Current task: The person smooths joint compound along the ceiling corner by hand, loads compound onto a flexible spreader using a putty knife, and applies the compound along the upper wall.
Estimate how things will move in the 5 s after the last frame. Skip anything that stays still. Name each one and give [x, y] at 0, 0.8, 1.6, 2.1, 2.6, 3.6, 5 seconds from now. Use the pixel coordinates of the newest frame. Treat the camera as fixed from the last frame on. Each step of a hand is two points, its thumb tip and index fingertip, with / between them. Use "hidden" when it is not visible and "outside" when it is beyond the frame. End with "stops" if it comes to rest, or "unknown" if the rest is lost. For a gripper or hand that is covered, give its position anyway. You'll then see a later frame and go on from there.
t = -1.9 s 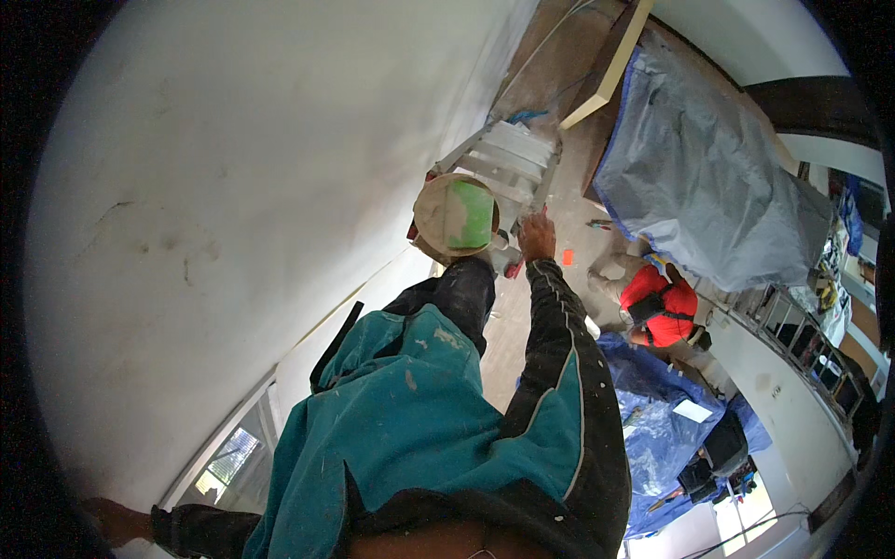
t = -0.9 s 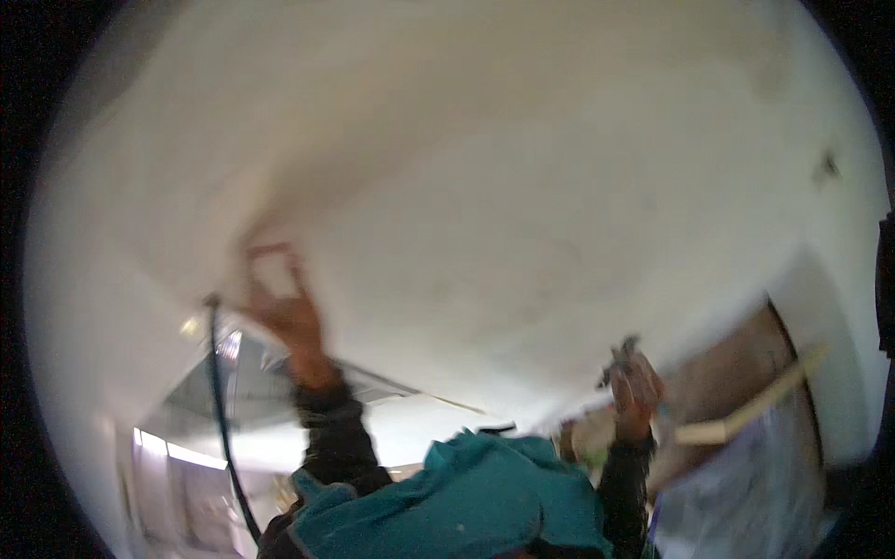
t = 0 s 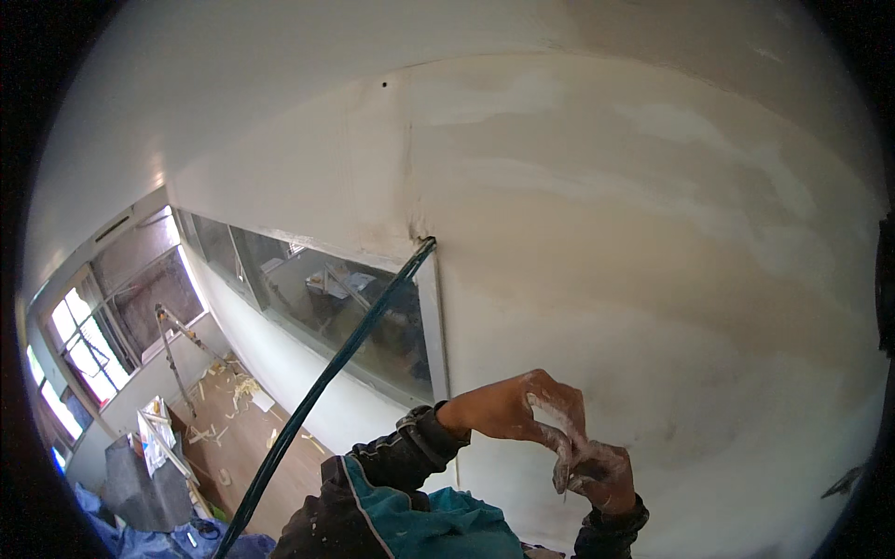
small narrow putty knife: [573, 465] [443, 105] [428, 94] [423, 93] [421, 93] stops
thin white flexible spreader: [551, 414] [320, 142] [339, 103] [346, 94] [343, 96] [358, 95] [350, 97]
left hand: [561, 456]/[583, 436] [344, 130]/[336, 122] [356, 95]/[359, 87] [377, 89]/[376, 81] [377, 88]/[378, 80] [387, 84]/[385, 75] [376, 82]/[386, 74]
right hand: [564, 477]/[564, 469] [448, 133]/[459, 107] [429, 118]/[439, 98] [424, 119]/[436, 100] [424, 116]/[436, 101] [425, 116]/[431, 99] [421, 125]/[429, 100]

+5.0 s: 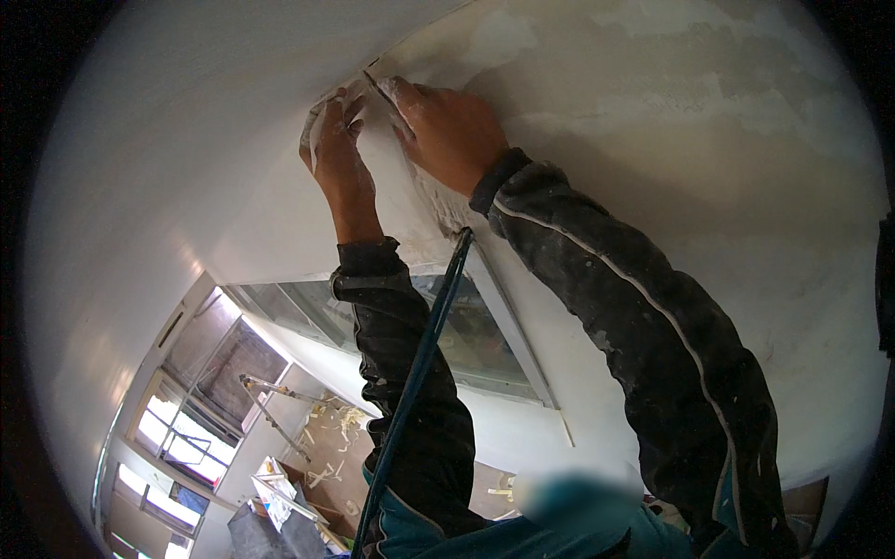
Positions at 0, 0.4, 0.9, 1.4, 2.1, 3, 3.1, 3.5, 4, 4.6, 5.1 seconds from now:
small narrow putty knife: [385, 98] [380, 92] [380, 90] [382, 91] [375, 97] [375, 87] [368, 86] [375, 79] [387, 85] hidden hidden
thin white flexible spreader: [316, 127] [322, 134] [335, 114] [364, 111] [365, 131] [325, 119] [318, 121] [320, 114] [354, 88] [375, 80] [383, 85]
left hand: [333, 102]/[340, 89] [333, 105]/[342, 90] [348, 107]/[354, 85] [348, 97]/[350, 79] [342, 105]/[350, 97] [350, 99]/[351, 95] [348, 98]/[351, 96] [347, 89]/[348, 93] [379, 79]/[358, 74] [377, 88]/[370, 81] [389, 82]/[384, 82]
right hand: [399, 122]/[395, 94] [400, 121]/[392, 88] [401, 120]/[397, 86] [397, 119]/[395, 85] [397, 128]/[393, 98] [398, 125]/[391, 100] [397, 123]/[389, 100] [402, 119]/[403, 107] [405, 121]/[408, 118] [404, 125]/[406, 125] [397, 126]/[398, 127]

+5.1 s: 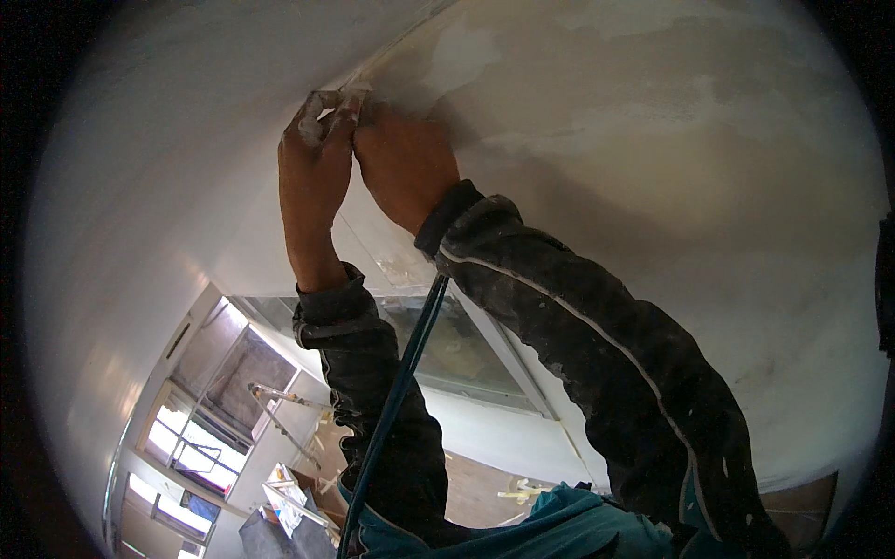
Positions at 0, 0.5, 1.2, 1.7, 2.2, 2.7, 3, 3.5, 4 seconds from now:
thin white flexible spreader: [347, 109] [342, 95] [334, 93] [336, 86] [332, 83] [333, 76] [325, 75] hidden hidden
left hand: [351, 105]/[349, 104] [342, 99]/[346, 102] [339, 84]/[341, 84] [334, 88]/[336, 82] [326, 81]/[324, 75] [324, 76]/[323, 68] [320, 79]/[317, 71] [316, 82]/[322, 76] [288, 126]/[305, 119]
right hand: [366, 149]/[369, 150] [357, 141]/[358, 145] [354, 144]/[356, 145] [347, 139]/[353, 146] [344, 137]/[352, 138] [344, 141]/[350, 127] [343, 148]/[349, 126] [372, 221]/[372, 215] [376, 212]/[364, 200]

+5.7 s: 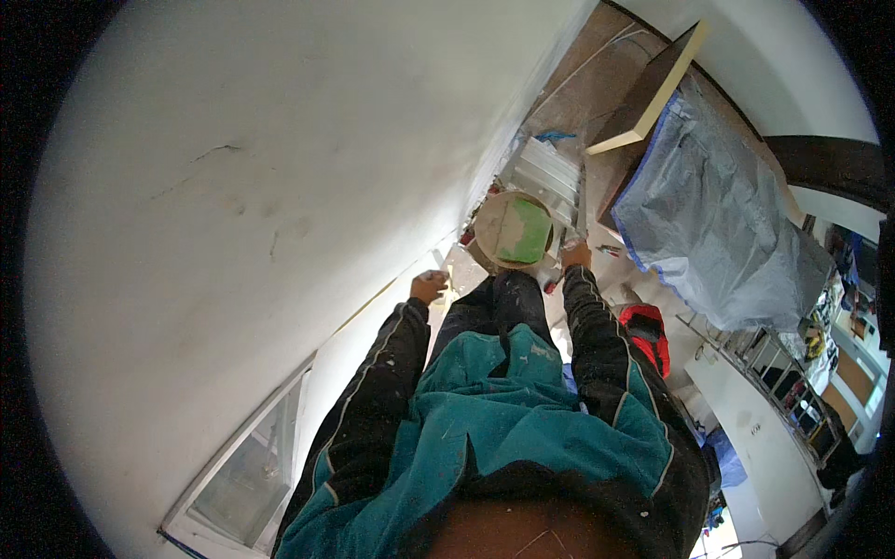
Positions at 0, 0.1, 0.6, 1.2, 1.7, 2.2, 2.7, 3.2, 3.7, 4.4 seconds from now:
left hand: [441, 272]/[446, 273] [486, 273]/[486, 275] [499, 270]/[489, 264] [483, 261]/[480, 266] [424, 278]/[425, 272] [295, 414]/[296, 406] [128, 526]/[126, 532] unknown
right hand: [563, 250]/[573, 242] [581, 252]/[593, 245] [585, 258]/[598, 247] [572, 241]/[585, 236] [595, 152]/[594, 144] [460, 85]/[447, 78] [253, 185]/[251, 155] [262, 222]/[269, 142] [275, 199]/[285, 126] [295, 148]/[299, 112]

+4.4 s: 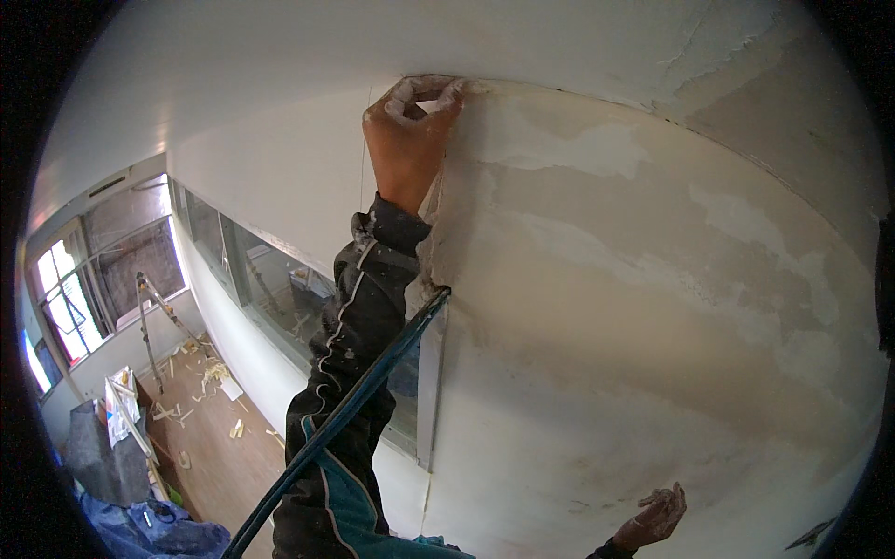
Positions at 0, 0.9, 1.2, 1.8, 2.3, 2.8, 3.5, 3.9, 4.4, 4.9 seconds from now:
left hand: [458, 93]/[450, 84] [450, 92]/[437, 90] [456, 95]/[444, 91] [446, 91]/[437, 87] [445, 91]/[437, 87] [448, 90]/[433, 94] [441, 97]/[429, 92] [442, 97]/[429, 90] [440, 97]/[431, 87] [431, 95]/[430, 88]
right hand: [670, 497]/[671, 486] [668, 495]/[663, 487] [661, 466]/[671, 451] [494, 192]/[489, 151] [488, 167]/[485, 130] [552, 173]/[555, 128] [512, 163]/[513, 128] [616, 192]/[622, 156] [713, 237]/[724, 207] [790, 282]/[804, 260]

